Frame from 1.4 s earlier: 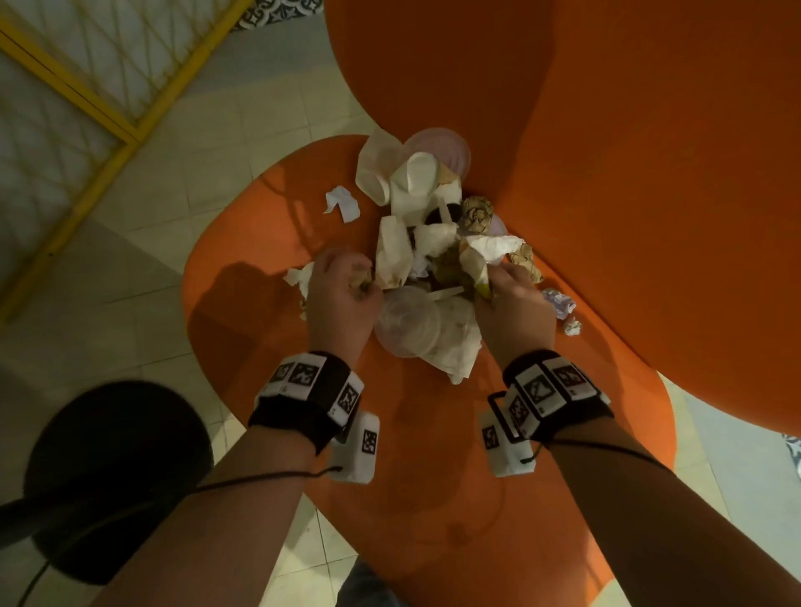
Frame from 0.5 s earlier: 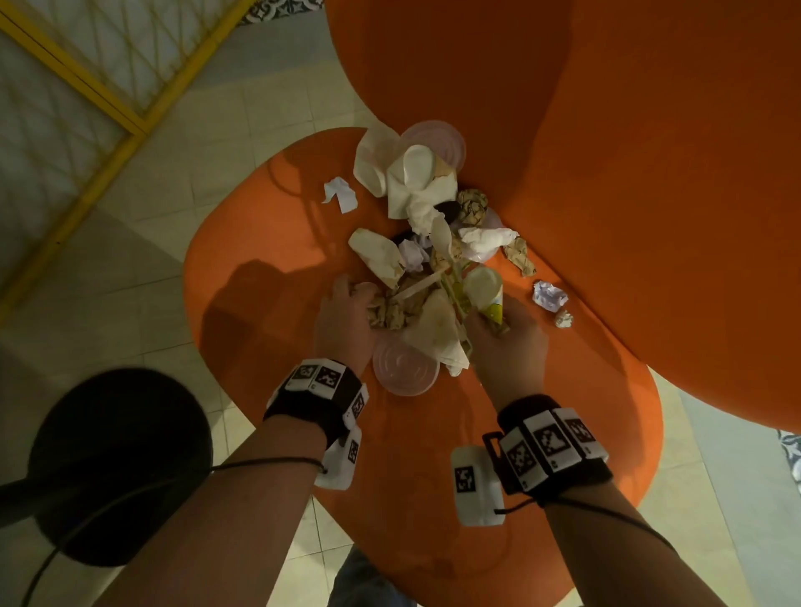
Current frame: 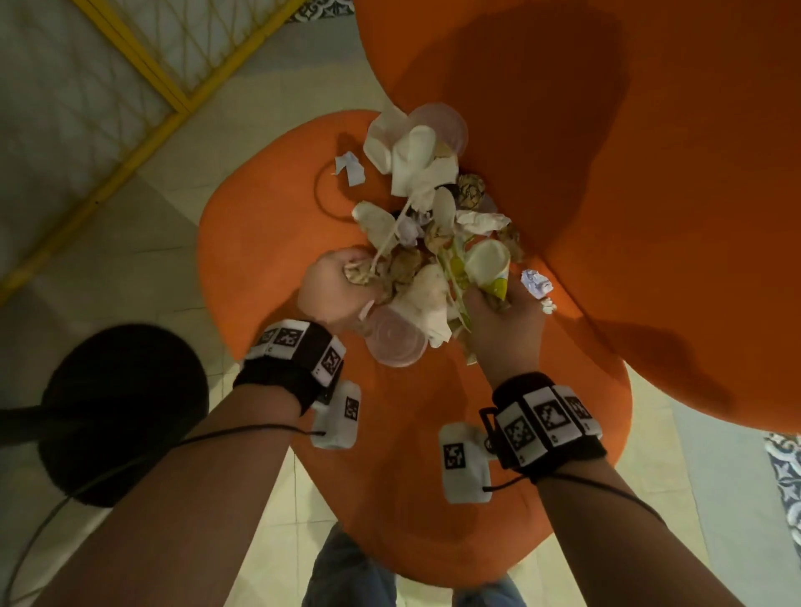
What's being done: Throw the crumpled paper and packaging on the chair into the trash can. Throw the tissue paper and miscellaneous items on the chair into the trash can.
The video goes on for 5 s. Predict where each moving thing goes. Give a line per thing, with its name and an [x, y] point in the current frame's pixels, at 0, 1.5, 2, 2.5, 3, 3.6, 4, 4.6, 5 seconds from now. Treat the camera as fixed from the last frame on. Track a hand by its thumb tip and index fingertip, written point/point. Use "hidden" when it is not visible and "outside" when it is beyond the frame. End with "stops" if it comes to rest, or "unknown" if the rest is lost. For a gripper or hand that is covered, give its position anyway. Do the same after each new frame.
yellow and white packaging: [484, 265] outside outside outside stops
bunch of crumpled paper scraps: [362, 270] outside outside outside hidden hidden hidden hidden hidden
clear plastic lid with tissue: [394, 337] [394, 337] [394, 337] [394, 337] [394, 337] [408, 317] [361, 306] [374, 244] [390, 265]
large white napkin: [425, 304] [425, 304] [425, 304] [425, 304] [425, 304] [425, 304] [426, 301] [415, 306] [482, 233]
left hand: [391, 280]/[377, 262] outside outside outside [328, 434]/[336, 429] [434, 336]/[385, 288] [388, 308]/[346, 275] [379, 267]/[377, 218] [400, 276]/[401, 210]
right hand: [465, 286]/[463, 284] outside outside outside [403, 373]/[391, 360] [540, 306]/[523, 275] [430, 291]/[473, 263] [414, 311]/[438, 289] [467, 243]/[505, 217]

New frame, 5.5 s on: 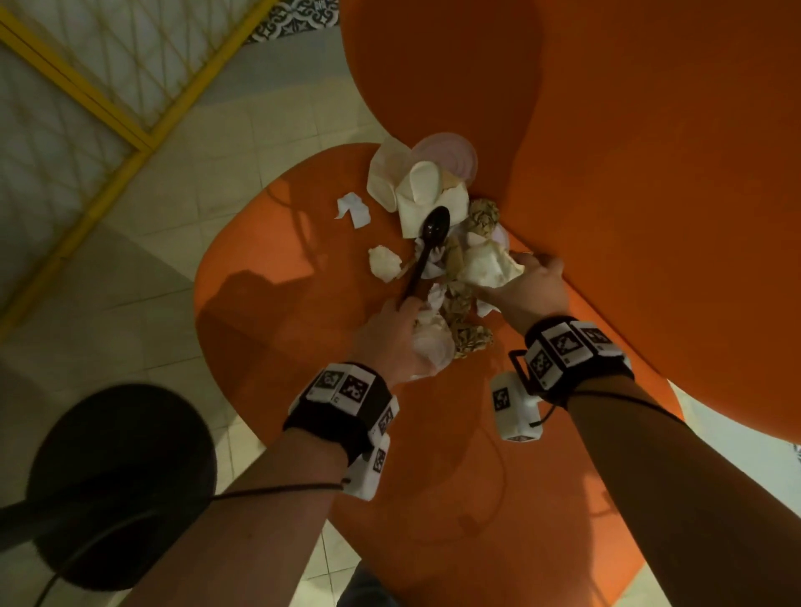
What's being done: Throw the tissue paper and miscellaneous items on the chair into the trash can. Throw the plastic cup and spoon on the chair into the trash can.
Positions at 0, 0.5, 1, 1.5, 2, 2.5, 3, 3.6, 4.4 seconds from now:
clear plastic lid with tissue: [429, 343] [410, 354] [391, 382] outside outside outside outside outside hidden
large white napkin: [489, 267] [500, 272] [528, 311] [446, 531] outside outside outside outside hidden
left hand: [437, 368]/[424, 309] [427, 368]/[402, 323] [419, 379]/[378, 345] [363, 595]/[301, 569] outside outside outside outside [378, 531]/[387, 510]
right hand: [466, 286]/[513, 260] [480, 288]/[514, 268] [504, 318]/[520, 317] [427, 504]/[432, 464] outside outside outside outside [457, 428]/[444, 385]

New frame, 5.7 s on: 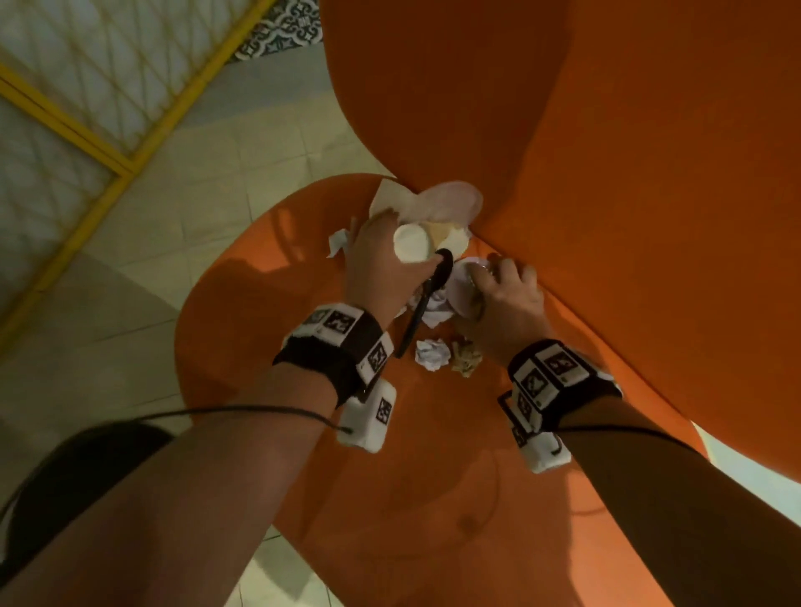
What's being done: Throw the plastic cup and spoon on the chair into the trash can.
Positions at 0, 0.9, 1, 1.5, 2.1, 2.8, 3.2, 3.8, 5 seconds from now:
crushed white paper cup: [423, 242] [366, 297] [371, 308] [381, 324] [407, 295] [492, 375] [488, 390] [477, 367] [428, 386]
black plastic spoon: [428, 294] [377, 353] [379, 363] [385, 380] [399, 354] [449, 411] [442, 425] [443, 433] [410, 468]
bunch of clear lids and paper: [448, 204] [416, 220] [416, 230] [458, 253] [573, 334] [618, 368] [594, 378] [576, 374] [534, 394]
pinkish plastic lid: [467, 287] [381, 267] [391, 279] [396, 291] [427, 262] [549, 397] [525, 398] [570, 418] hidden
crumpled white paper ball: [432, 354] [432, 354] [432, 354] [432, 354] [432, 354] hidden hidden [414, 415] [379, 458]
small white paper scrap: [338, 242] [338, 242] [338, 242] [338, 242] [395, 266] [463, 296] hidden hidden hidden
left hand: [442, 255]/[403, 227] [391, 314]/[370, 286] [393, 326]/[374, 294] [399, 344]/[377, 304] [408, 315]/[389, 279] [473, 396]/[475, 356] [462, 410]/[475, 355] [456, 385]/[461, 351] [413, 412]/[409, 364]
right hand: [459, 320]/[474, 266] [405, 230]/[413, 231] [418, 238]/[426, 229] [456, 274]/[455, 260] [572, 353]/[583, 327] [619, 385]/[629, 364] [591, 394]/[594, 375] [567, 408]/[582, 357] [542, 403]/[569, 377]

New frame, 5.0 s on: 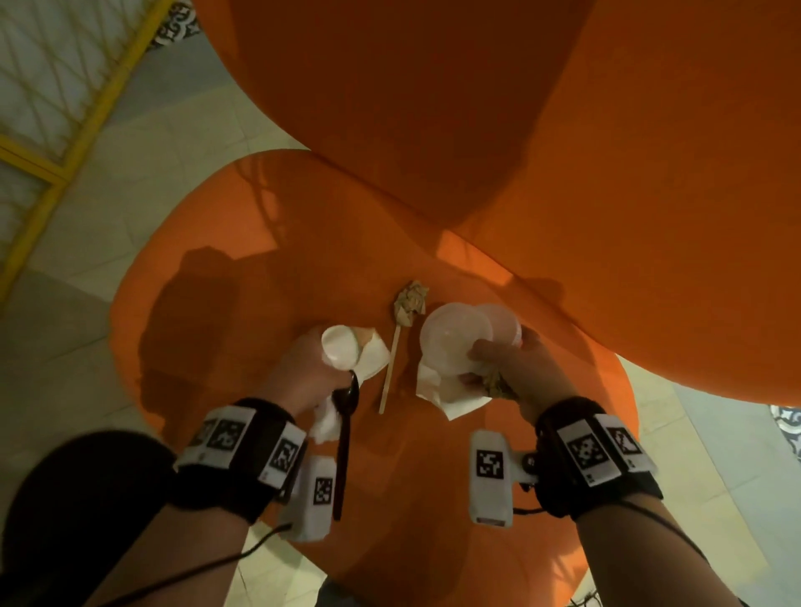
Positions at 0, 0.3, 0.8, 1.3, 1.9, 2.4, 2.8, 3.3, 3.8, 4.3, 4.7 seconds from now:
crushed white paper cup: [350, 348] [352, 363] [340, 357] [418, 300] [392, 310] [370, 371] [371, 383] [430, 381] [444, 381] [435, 343] [452, 326]
black plastic spoon: [344, 426] [349, 433] [358, 427] [408, 380] [411, 394] [399, 450] [400, 454] [447, 467] [438, 468] [448, 422] [424, 391]
bunch of clear lids and paper: [463, 344] [464, 343] [445, 371] [455, 400] [480, 412] [505, 411] [513, 413] [549, 399] [552, 399] [549, 398] [544, 371]
wooden stir stick: [389, 369] [389, 369] [389, 369] [389, 369] [389, 369] [389, 369] [389, 369] [420, 350] hidden hidden hidden
crumpled white paper ball: [325, 423] [331, 435] [334, 428] [368, 375] [355, 393] hidden hidden hidden hidden hidden hidden
left hand: [350, 376]/[345, 332] [351, 388]/[335, 356] [349, 380]/[329, 348] [414, 332]/[416, 306] [396, 339]/[405, 315] [374, 399]/[350, 362] [377, 405]/[357, 372] [431, 411]/[419, 370] [434, 409]/[422, 387] [436, 367]/[426, 343] [433, 341]/[432, 318]
right hand: [466, 350]/[497, 324] [472, 350]/[486, 343] [453, 385]/[465, 374] [458, 414]/[476, 377] [483, 431]/[497, 392] [510, 429]/[519, 398] [520, 435]/[525, 401] [554, 422]/[562, 387] [558, 422]/[567, 385] [556, 419]/[560, 379] [544, 392]/[548, 376]

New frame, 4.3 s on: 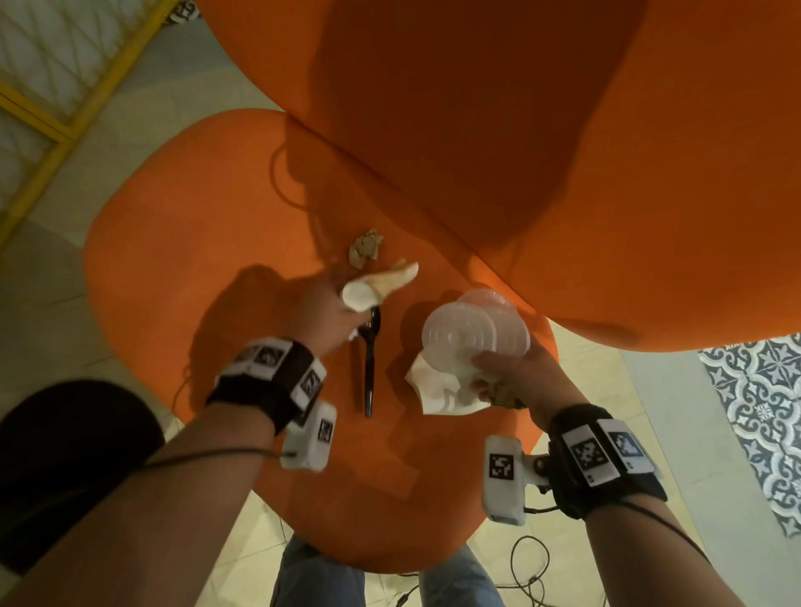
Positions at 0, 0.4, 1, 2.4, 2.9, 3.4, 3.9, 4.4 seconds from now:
crushed white paper cup: [374, 288] [396, 279] [276, 431] outside outside outside outside outside
black plastic spoon: [370, 350] [359, 329] [315, 505] outside outside outside outside outside
bunch of clear lids and paper: [468, 340] [464, 314] [393, 370] outside outside outside outside outside
left hand: [372, 309]/[368, 289] [377, 291]/[380, 272] [302, 433]/[276, 421] outside outside outside outside outside
right hand: [472, 359]/[484, 328] [463, 334]/[470, 321] [403, 395]/[408, 360] outside outside outside outside outside

